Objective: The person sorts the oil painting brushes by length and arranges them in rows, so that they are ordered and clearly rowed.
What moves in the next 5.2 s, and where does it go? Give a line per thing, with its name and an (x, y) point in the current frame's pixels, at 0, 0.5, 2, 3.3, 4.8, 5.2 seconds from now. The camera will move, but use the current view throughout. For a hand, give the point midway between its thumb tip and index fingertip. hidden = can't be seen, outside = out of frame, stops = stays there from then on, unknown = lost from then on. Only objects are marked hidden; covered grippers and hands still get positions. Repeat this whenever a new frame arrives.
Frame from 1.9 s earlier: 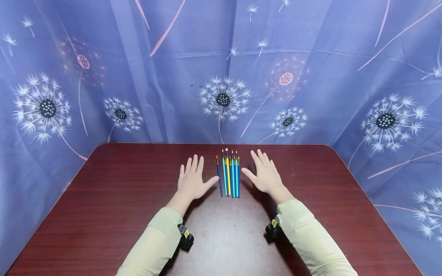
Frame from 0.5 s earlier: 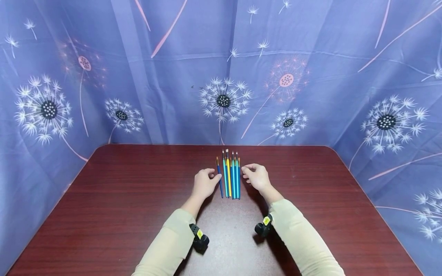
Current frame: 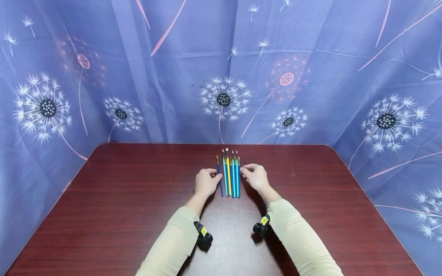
short dark blue paintbrush: (220, 176) (220, 176) (216, 175) (201, 164) (177, 157) (174, 158)
left hand: (221, 172) (222, 172) (219, 175) (202, 166) (178, 158) (176, 160)

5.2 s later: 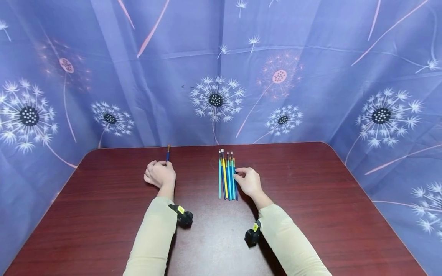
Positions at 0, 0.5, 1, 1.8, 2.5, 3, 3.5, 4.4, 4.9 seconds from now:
left hand: (169, 164) (169, 163) (169, 163) (166, 161) (178, 157) (191, 156) (206, 156) (220, 161) (220, 163)

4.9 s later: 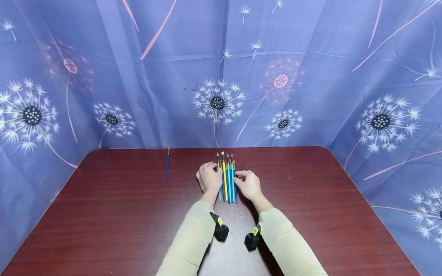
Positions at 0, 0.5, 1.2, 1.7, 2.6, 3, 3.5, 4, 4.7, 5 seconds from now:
long mint green paintbrush: (219, 177) (218, 177) (213, 174) (206, 170) (196, 174) (190, 177) (182, 181) (173, 186) (163, 198) (160, 203)
left hand: (220, 165) (221, 166) (216, 163) (210, 161) (199, 164) (193, 167) (183, 170) (175, 175) (166, 185) (164, 191)

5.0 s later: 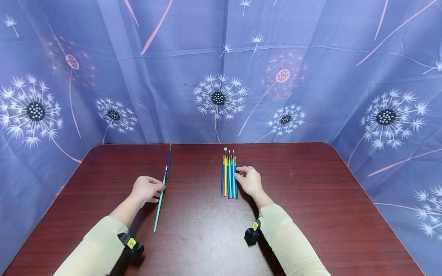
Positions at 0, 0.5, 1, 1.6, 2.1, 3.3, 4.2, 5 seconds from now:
long mint green paintbrush: (161, 198) (160, 204) (158, 209) stops
left hand: (165, 186) (164, 194) (164, 198) (165, 193) (165, 184) (185, 164) (213, 157) (225, 155)

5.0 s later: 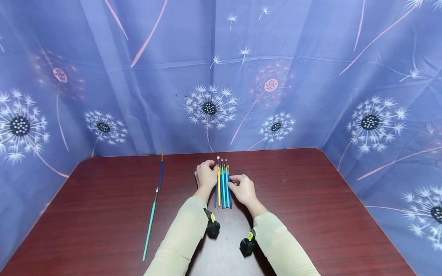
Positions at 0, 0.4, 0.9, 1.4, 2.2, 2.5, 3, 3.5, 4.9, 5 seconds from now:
short dark blue paintbrush: (215, 186) (215, 185) (214, 186) (210, 185) (200, 182) (195, 181) (187, 178) (176, 173) (154, 169) (155, 169)
left hand: (217, 163) (218, 165) (217, 166) (216, 166) (201, 162) (195, 161) (185, 158) (174, 155) (155, 153) (156, 154)

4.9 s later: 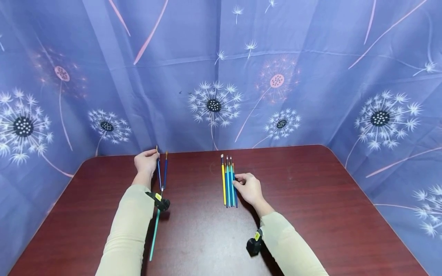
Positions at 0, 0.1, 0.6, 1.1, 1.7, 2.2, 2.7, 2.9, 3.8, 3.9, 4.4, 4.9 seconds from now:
short dark blue paintbrush: (159, 169) (159, 169) (165, 170) (166, 170) (167, 170) (168, 175) stops
left hand: (159, 152) (160, 153) (161, 157) (165, 155) (165, 156) (165, 157) (172, 158) (177, 157) (201, 156) (205, 156) (217, 155) (223, 155)

